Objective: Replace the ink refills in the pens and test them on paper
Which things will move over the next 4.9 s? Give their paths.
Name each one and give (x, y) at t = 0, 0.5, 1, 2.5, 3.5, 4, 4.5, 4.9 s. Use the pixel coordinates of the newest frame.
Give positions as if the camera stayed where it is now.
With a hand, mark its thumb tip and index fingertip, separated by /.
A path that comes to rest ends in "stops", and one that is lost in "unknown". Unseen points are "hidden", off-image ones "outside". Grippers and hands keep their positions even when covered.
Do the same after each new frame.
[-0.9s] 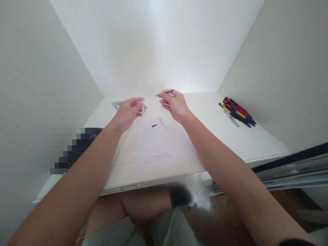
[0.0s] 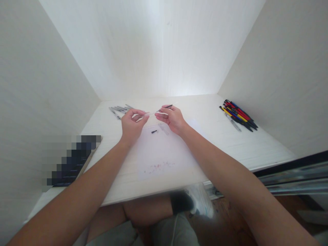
black ink refill: (164, 109) (164, 109) (162, 107) (143, 114) hidden hidden hidden hidden
pen front barrel with grey grip: (143, 115) (144, 116) (151, 117) (146, 120) hidden hidden hidden hidden
small black pen clicker: (154, 131) (154, 131) (154, 131) (151, 131) (158, 113) stops
left hand: (149, 116)/(143, 115) (150, 117)/(144, 116) (153, 121)/(149, 117) (148, 120)/(142, 111) (157, 121)/(155, 130) (157, 122)/(154, 131) stops
right hand: (159, 109)/(163, 107) (159, 108)/(163, 108) (156, 108)/(160, 111) (154, 131)/(151, 132) (157, 114)/(159, 110) (157, 114)/(158, 107) (156, 113)/(159, 110) (157, 113)/(159, 111)

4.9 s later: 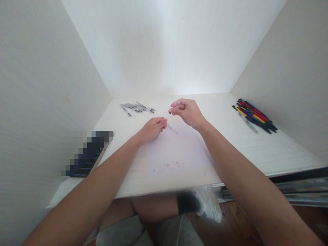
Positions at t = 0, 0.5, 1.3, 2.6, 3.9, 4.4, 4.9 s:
black ink refill: hidden hidden (158, 120) (154, 116) (148, 114) (151, 116) (158, 122)
small black pen clicker: (170, 112) (172, 109) hidden (167, 119) (165, 117) (167, 127) (166, 127)
left hand: (168, 122)/(163, 129) (168, 122)/(166, 128) (162, 128)/(159, 124) (161, 121)/(154, 119) (167, 117)/(153, 115) (158, 120)/(152, 118) (163, 133)/(159, 125)
right hand: (169, 110)/(171, 109) (169, 105)/(172, 103) (170, 111)/(170, 108) (168, 120)/(166, 118) (165, 119)/(165, 118) (169, 127)/(165, 128) (169, 128)/(165, 128)

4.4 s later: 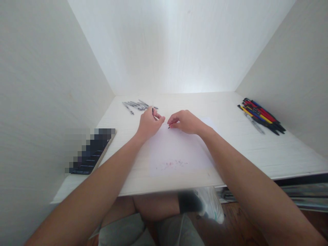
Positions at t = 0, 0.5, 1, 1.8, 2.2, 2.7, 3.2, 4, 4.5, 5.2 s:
black ink refill: (154, 114) (161, 120) (157, 117) (157, 115) (157, 115) (154, 113) (156, 114) (158, 114) (163, 116) (164, 113)
small black pen clicker: (170, 126) (169, 126) (179, 111) (178, 114) (174, 113) (166, 123) (173, 119) hidden hidden (179, 114)
clear pen rear barrel: (173, 129) (171, 129) (170, 119) (170, 118) (169, 118) (168, 114) (172, 110) (172, 112) stops
left hand: (161, 119)/(155, 116) (166, 132)/(162, 124) (163, 126)/(159, 121) (162, 123)/(159, 119) (163, 123)/(158, 119) (168, 118)/(156, 116) (158, 107)/(158, 117) (159, 116)/(164, 115) (165, 118)/(162, 111) (157, 109)/(154, 111)
right hand: (172, 126)/(168, 127) (172, 127)/(168, 127) (179, 113)/(180, 110) (178, 114)/(178, 112) (175, 114)/(175, 112) (170, 108)/(168, 108) (171, 110)/(170, 115) (176, 113)/(170, 114) (175, 116)/(169, 117) (172, 115)/(168, 115)

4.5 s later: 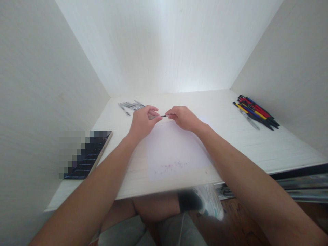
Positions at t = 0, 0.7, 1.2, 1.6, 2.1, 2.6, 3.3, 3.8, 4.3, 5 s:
black ink refill: (159, 116) (160, 113) (163, 111) (161, 113) (160, 118) (159, 117) (158, 115) (159, 116) (163, 104) (174, 107)
pen front barrel with grey grip: (153, 116) (154, 113) (157, 110) (155, 110) (154, 111) (154, 110) (152, 108) (153, 110) (156, 104) (168, 111)
small black pen clicker: hidden (176, 114) (175, 119) (174, 124) (173, 131) (170, 130) (170, 130) (177, 117) (184, 103) (187, 95)
clear pen rear barrel: (169, 115) (169, 113) (171, 112) (167, 117) (168, 126) (166, 125) (165, 123) (165, 122) (176, 103) (181, 100)
left hand: (161, 118)/(159, 111) (154, 109)/(150, 111) (155, 109)/(152, 108) (152, 108)/(149, 106) (151, 104)/(153, 105) (153, 102)/(154, 105) (149, 98)/(155, 102) (150, 99)/(154, 105) (151, 100)/(155, 103) (167, 115)/(167, 120)
right hand: (171, 115)/(166, 116) (168, 114)/(165, 114) (172, 112)/(167, 117) (167, 116)/(168, 122) (162, 120)/(163, 128) (160, 117)/(161, 125) (159, 116)/(159, 122) (159, 117)/(161, 123) (178, 92)/(168, 101) (189, 84)/(175, 102)

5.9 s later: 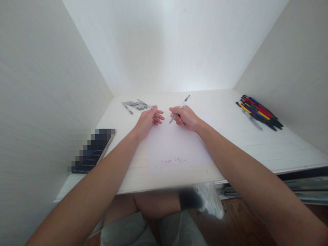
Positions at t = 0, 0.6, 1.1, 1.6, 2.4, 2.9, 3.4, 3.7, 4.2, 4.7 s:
small black pen clicker: (189, 97) (191, 104) (188, 106) (188, 106) (188, 106) (190, 105) (189, 105) (189, 105) (189, 104) (196, 102)
left hand: (157, 105)/(162, 113) (158, 105)/(161, 114) (161, 110)/(162, 115) (162, 113)/(163, 116) stops
right hand: (169, 110)/(172, 116) (169, 118)/(170, 121) (169, 118)/(171, 123) (169, 118)/(171, 123) (169, 118)/(171, 122) (170, 118)/(172, 122) (170, 119)/(171, 123) (171, 118)/(171, 122) (171, 118)/(172, 122) (173, 114)/(173, 117)

